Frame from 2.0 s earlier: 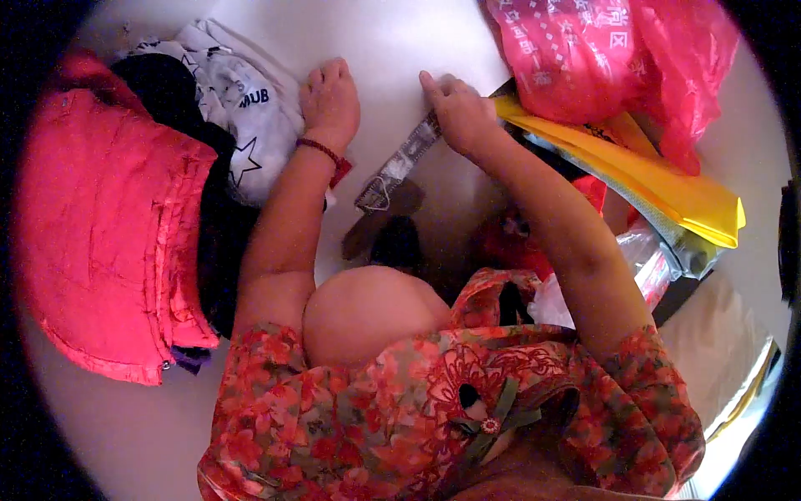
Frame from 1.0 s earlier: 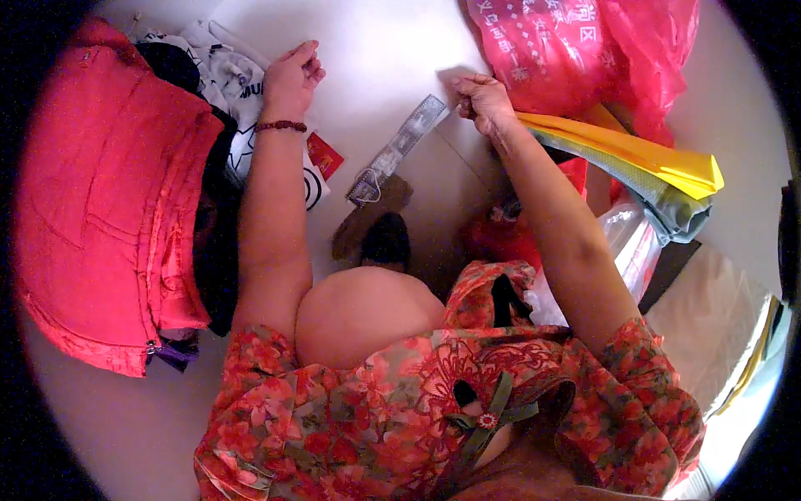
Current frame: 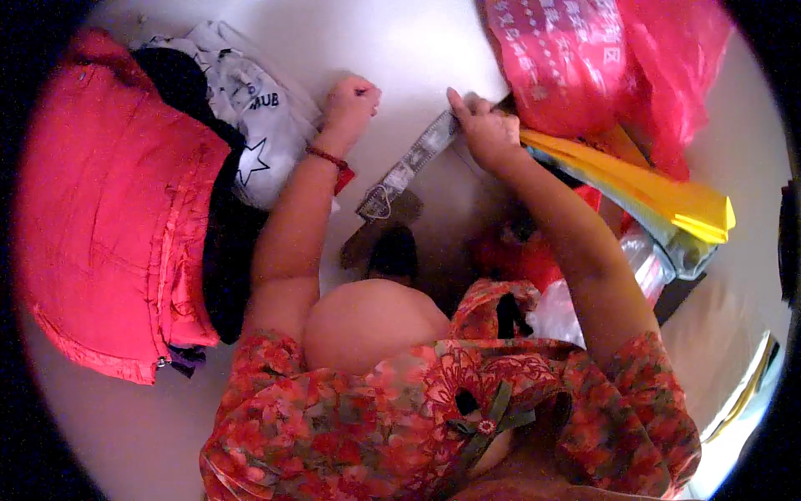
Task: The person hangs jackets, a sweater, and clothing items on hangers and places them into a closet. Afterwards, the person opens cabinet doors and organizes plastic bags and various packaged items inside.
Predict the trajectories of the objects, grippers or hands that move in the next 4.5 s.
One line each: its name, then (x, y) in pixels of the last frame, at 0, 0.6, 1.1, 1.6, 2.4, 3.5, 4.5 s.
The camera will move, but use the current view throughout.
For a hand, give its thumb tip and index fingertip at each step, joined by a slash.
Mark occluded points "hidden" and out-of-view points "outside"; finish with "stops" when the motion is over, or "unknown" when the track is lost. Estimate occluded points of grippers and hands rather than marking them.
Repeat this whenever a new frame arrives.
left hand: (377, 86)/(374, 91) (392, 104)/(396, 107) (398, 104)/(408, 100) (396, 103)/(408, 97) (425, 105)/(444, 85) (375, 100)/(388, 87) (395, 137)/(411, 112)
right hand: (474, 122)/(450, 88) (486, 130)/(457, 95) (487, 108)/(466, 76) (474, 111)/(464, 79) (476, 123)/(462, 90) (474, 112)/(454, 76) (481, 118)/(458, 83)

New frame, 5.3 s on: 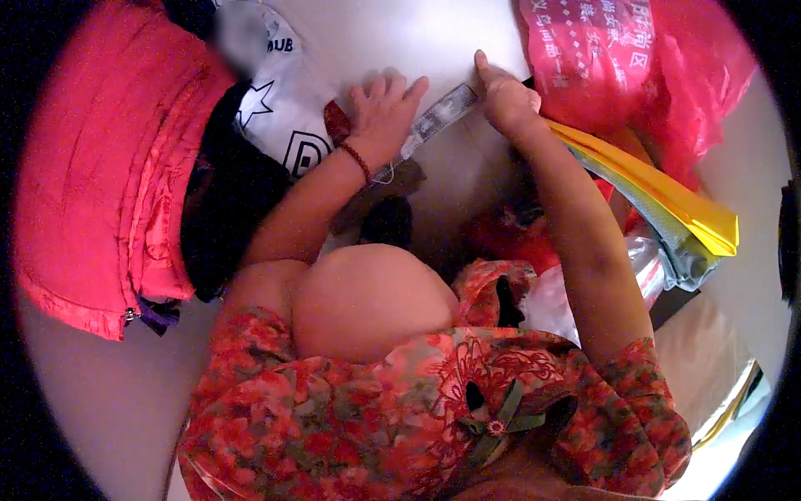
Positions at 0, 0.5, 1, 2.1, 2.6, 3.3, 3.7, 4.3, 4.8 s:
clear plastic strip with white string: (423, 129) (423, 129) (412, 136) (415, 135) (414, 138) (401, 141) stops
left hand: (404, 100)/(421, 79) (395, 91)/(404, 75) (374, 51)/(376, 66) (387, 84)/(400, 64) (381, 64)/(383, 53) (374, 53)/(378, 56) stops
right hand: (495, 91)/(477, 52) (485, 88)/(486, 66) (455, 82)/(460, 85) (443, 94)/(439, 85) (445, 93)/(443, 81) (427, 106)/(413, 79) (413, 110)/(389, 75) stops

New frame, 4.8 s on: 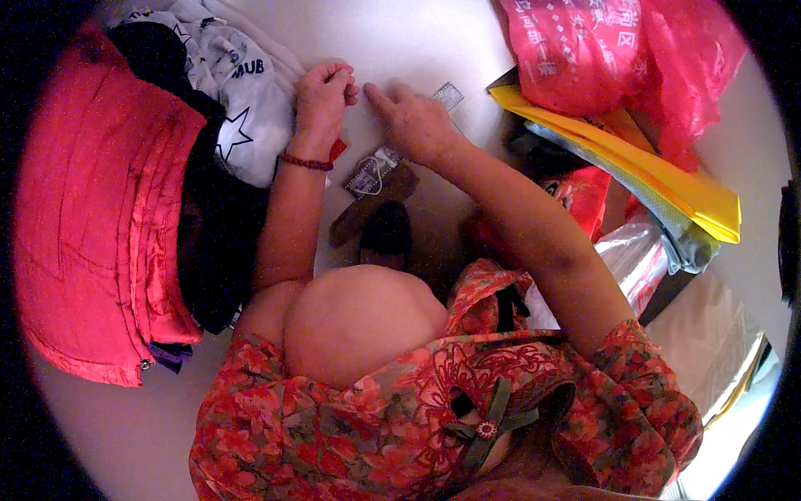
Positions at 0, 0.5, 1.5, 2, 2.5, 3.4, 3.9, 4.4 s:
left hand: (347, 66)/(351, 66) (351, 67)/(355, 70) (357, 100)/(368, 81) (351, 80)/(348, 75) (346, 95)/(354, 75) (361, 101)/(361, 99) (351, 83)/(347, 72) (356, 71)/(354, 83)
right hand: (393, 115)/(371, 84) (383, 113)/(369, 80) (412, 146)/(399, 113) (436, 123)/(422, 86) (439, 129)/(424, 90) (440, 128)/(425, 92) (431, 112)/(429, 86) (437, 93)/(433, 95)

